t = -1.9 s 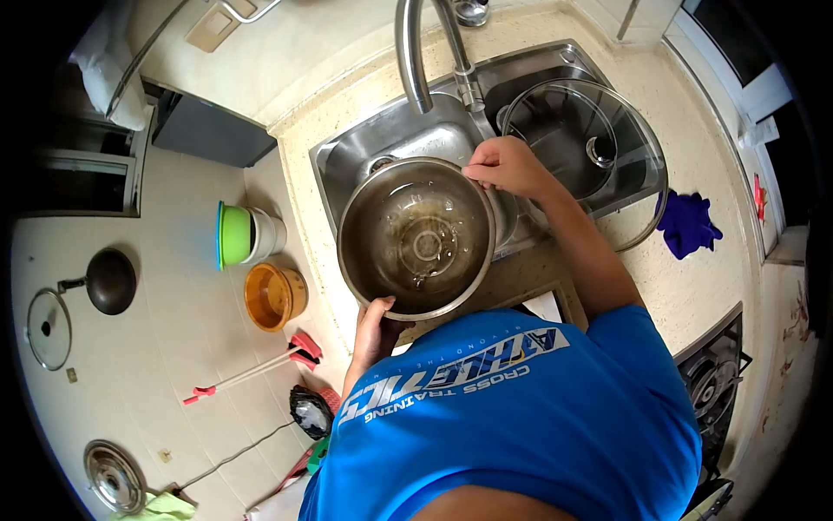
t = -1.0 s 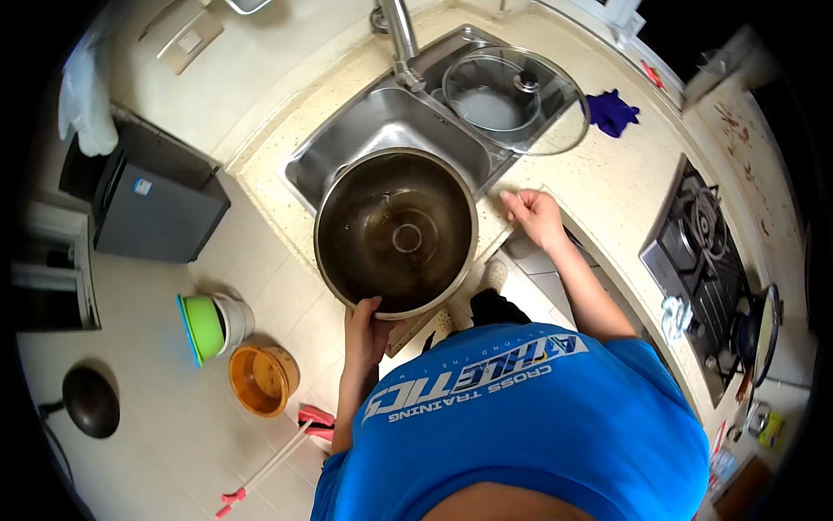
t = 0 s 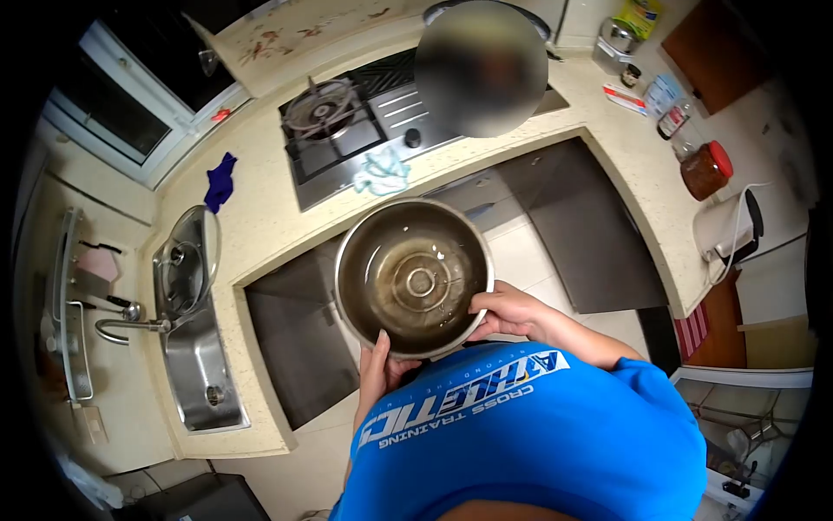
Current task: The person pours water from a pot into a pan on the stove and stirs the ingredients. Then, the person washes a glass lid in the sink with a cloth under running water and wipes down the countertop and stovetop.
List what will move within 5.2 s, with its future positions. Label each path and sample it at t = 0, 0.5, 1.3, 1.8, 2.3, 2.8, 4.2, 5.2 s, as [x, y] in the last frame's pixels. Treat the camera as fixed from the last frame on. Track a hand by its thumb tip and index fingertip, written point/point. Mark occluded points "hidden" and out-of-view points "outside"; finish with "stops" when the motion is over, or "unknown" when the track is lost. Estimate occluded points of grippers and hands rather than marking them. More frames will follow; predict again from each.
stainless steel bowl: [414, 277] [626, 156] outside outside outside [628, 58] [635, 92] [635, 92]
long metal spatula: hidden hidden [527, 48] [527, 48] [527, 48] [527, 48] [523, 38] [503, 30]
left hand: [385, 333]/[384, 315] [460, 257]/[458, 245] [400, 180]/[400, 181] [420, 200]/[417, 204] [431, 178]/[426, 182] [441, 149]/[436, 153] [465, 131]/[462, 131] [465, 161]/[461, 160]
right hand: [470, 308]/[454, 308] [648, 207]/[635, 207] [586, 13]/[585, 18] outside outside [651, 94]/[643, 104] [537, 40]/[533, 34] [519, 27]/[513, 23]

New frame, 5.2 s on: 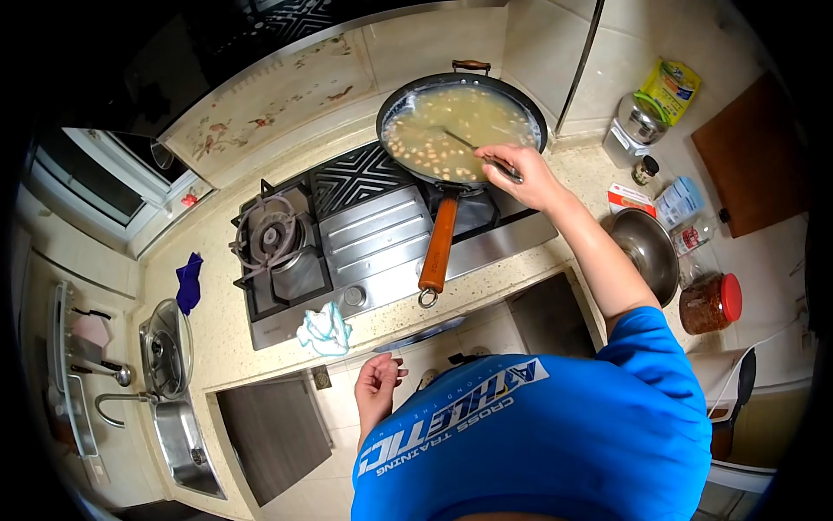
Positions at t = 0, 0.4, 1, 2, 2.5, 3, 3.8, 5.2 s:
long metal spatula: [475, 150] [503, 184] [540, 171] [502, 110] [523, 151] [527, 153] [553, 148] [539, 117]
right hand: [488, 167]/[484, 154] [525, 213]/[517, 196] [562, 196]/[551, 180] [525, 103]/[520, 107] [555, 135]/[539, 143] [587, 143]/[568, 147] [577, 151]/[570, 151] [588, 126]/[574, 122]

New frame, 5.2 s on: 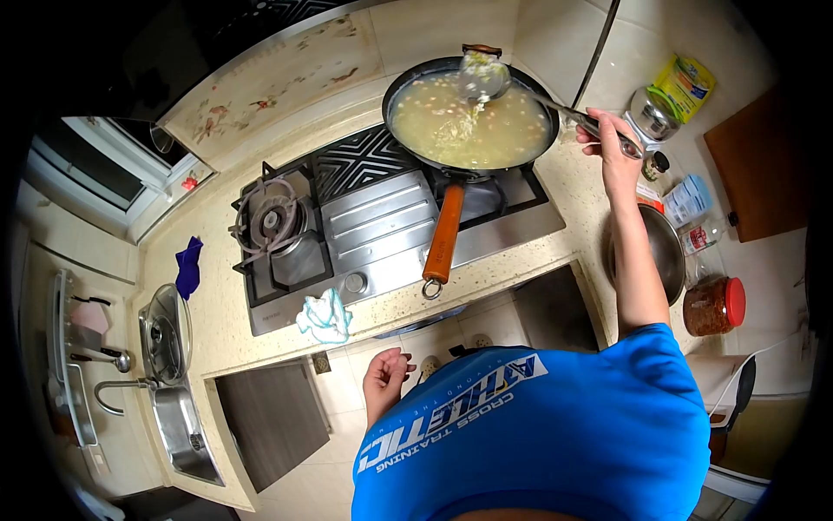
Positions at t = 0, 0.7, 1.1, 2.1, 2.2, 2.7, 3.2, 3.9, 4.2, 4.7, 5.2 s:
long metal spatula: [552, 106] [533, 115] [522, 127] [565, 93] [569, 99] [576, 136] [566, 150] [559, 114] [568, 95] [525, 107] [505, 122]
left hand: [402, 361]/[399, 351] [400, 367]/[395, 358] [405, 363]/[401, 354] [434, 351]/[430, 343] [435, 351]/[431, 343] [447, 346]/[441, 339] [448, 346]/[443, 339] [453, 347]/[448, 339] [429, 350]/[425, 342] [398, 364]/[394, 356] [390, 368]/[390, 360]
right hand: [603, 118]/[589, 113] [549, 112]/[546, 114] [548, 115]/[538, 122] [601, 116]/[594, 105] [591, 121]/[589, 108] [602, 138]/[597, 140] [597, 139]/[584, 148] [615, 120]/[597, 117] [593, 119]/[588, 108] [535, 108]/[534, 111] [528, 110]/[522, 117]

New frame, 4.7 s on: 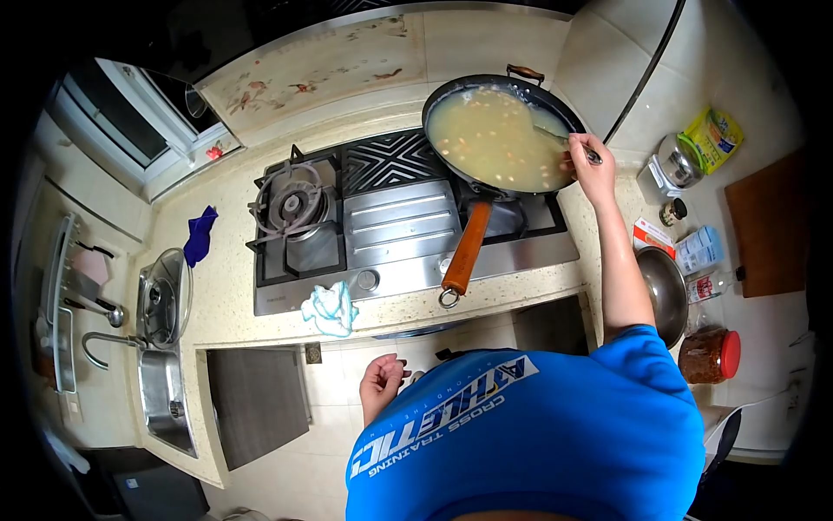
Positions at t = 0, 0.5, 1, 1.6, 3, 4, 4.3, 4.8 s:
long metal spatula: [562, 137] [541, 149] [572, 149] [589, 176] [592, 143] [537, 151] [544, 162] [604, 175]
left hand: [399, 366]/[396, 358] [390, 369]/[390, 361] [405, 365]/[402, 356] [405, 371]/[403, 363] [409, 367]/[409, 360] [399, 373]/[397, 365] [402, 375]/[401, 366] [423, 365]/[419, 355]
right hand: [571, 139]/[570, 142] [566, 140]/[558, 146] [625, 163]/[611, 155] [594, 192]/[594, 185] [623, 172]/[614, 165] [552, 148]/[544, 153] [579, 159]/[566, 161] [653, 214]/[650, 199]

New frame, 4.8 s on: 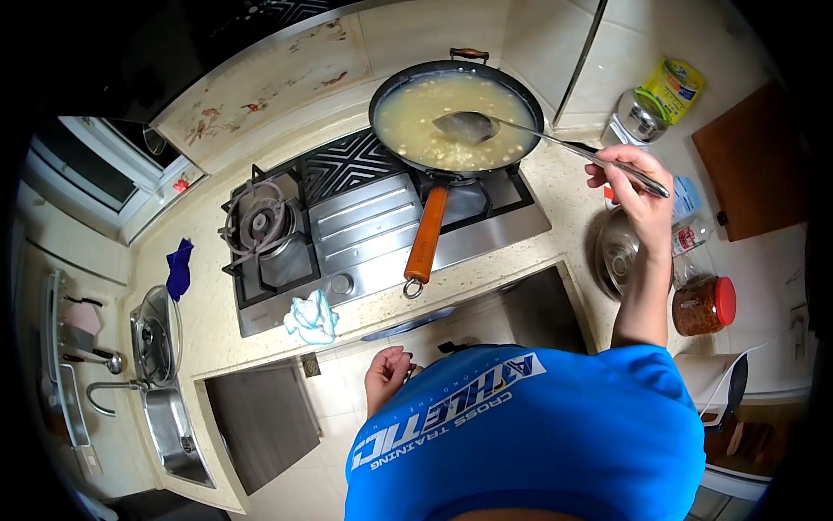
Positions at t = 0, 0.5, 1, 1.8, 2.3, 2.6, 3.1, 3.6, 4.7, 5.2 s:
long metal spatula: [549, 138] [556, 172] [522, 142] [472, 112] [482, 141] [516, 162] [538, 155] [507, 124] [558, 162] [515, 182]
left hand: [407, 359]/[402, 350] [407, 353]/[404, 344] [397, 362]/[395, 354] [397, 367]/[395, 359] [403, 364]/[401, 357] [408, 361]/[406, 353] [414, 355]/[410, 348] [418, 359]/[413, 352] [425, 385]/[418, 377] [401, 421]/[396, 413]
right hand: [609, 168]/[603, 154] [586, 200]/[589, 185] [540, 153]/[543, 147] [487, 122]/[490, 114] [508, 157]/[506, 147] [548, 181]/[546, 169] [562, 176]/[562, 162] [523, 142]/[523, 129] [587, 187]/[585, 179] [531, 206]/[535, 191]

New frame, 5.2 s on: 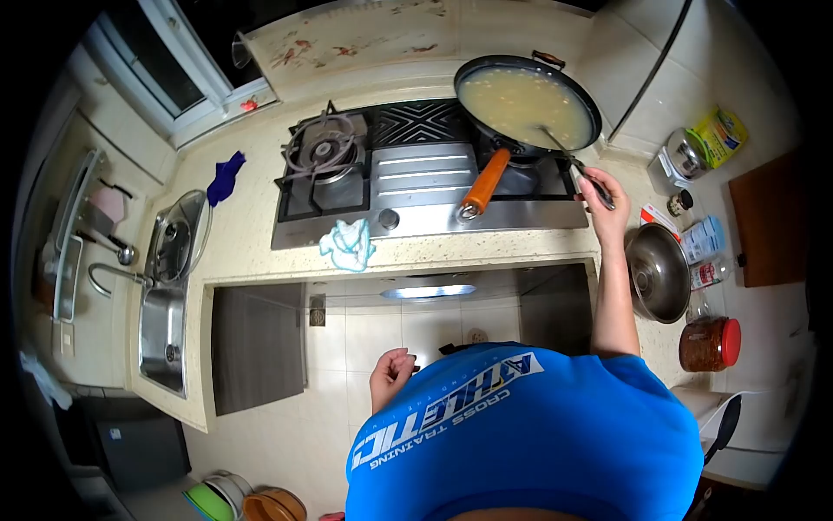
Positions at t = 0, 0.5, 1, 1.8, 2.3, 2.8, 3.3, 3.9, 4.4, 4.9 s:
white cloth with light blue trim: [348, 245] [348, 245] [348, 245] [251, 250] [223, 226] [221, 257] [220, 271] [223, 268] [190, 317] [195, 377]
left hand: [410, 360]/[407, 352] [396, 371]/[393, 361] [356, 407]/[351, 397] [267, 375]/[266, 372] [236, 360]/[235, 358] [209, 335]/[212, 332] [222, 287]/[226, 286] [176, 313]/[179, 315] [156, 371]/[155, 368] [194, 386]/[188, 377]
right hand: [581, 181]/[586, 171] [518, 270]/[515, 261] [371, 280]/[366, 265] [248, 264]/[238, 251] [218, 240]/[213, 234] [212, 256]/[212, 250] [214, 273]/[210, 269] [215, 273]/[210, 268] [187, 324]/[181, 322] [199, 278]/[201, 276]

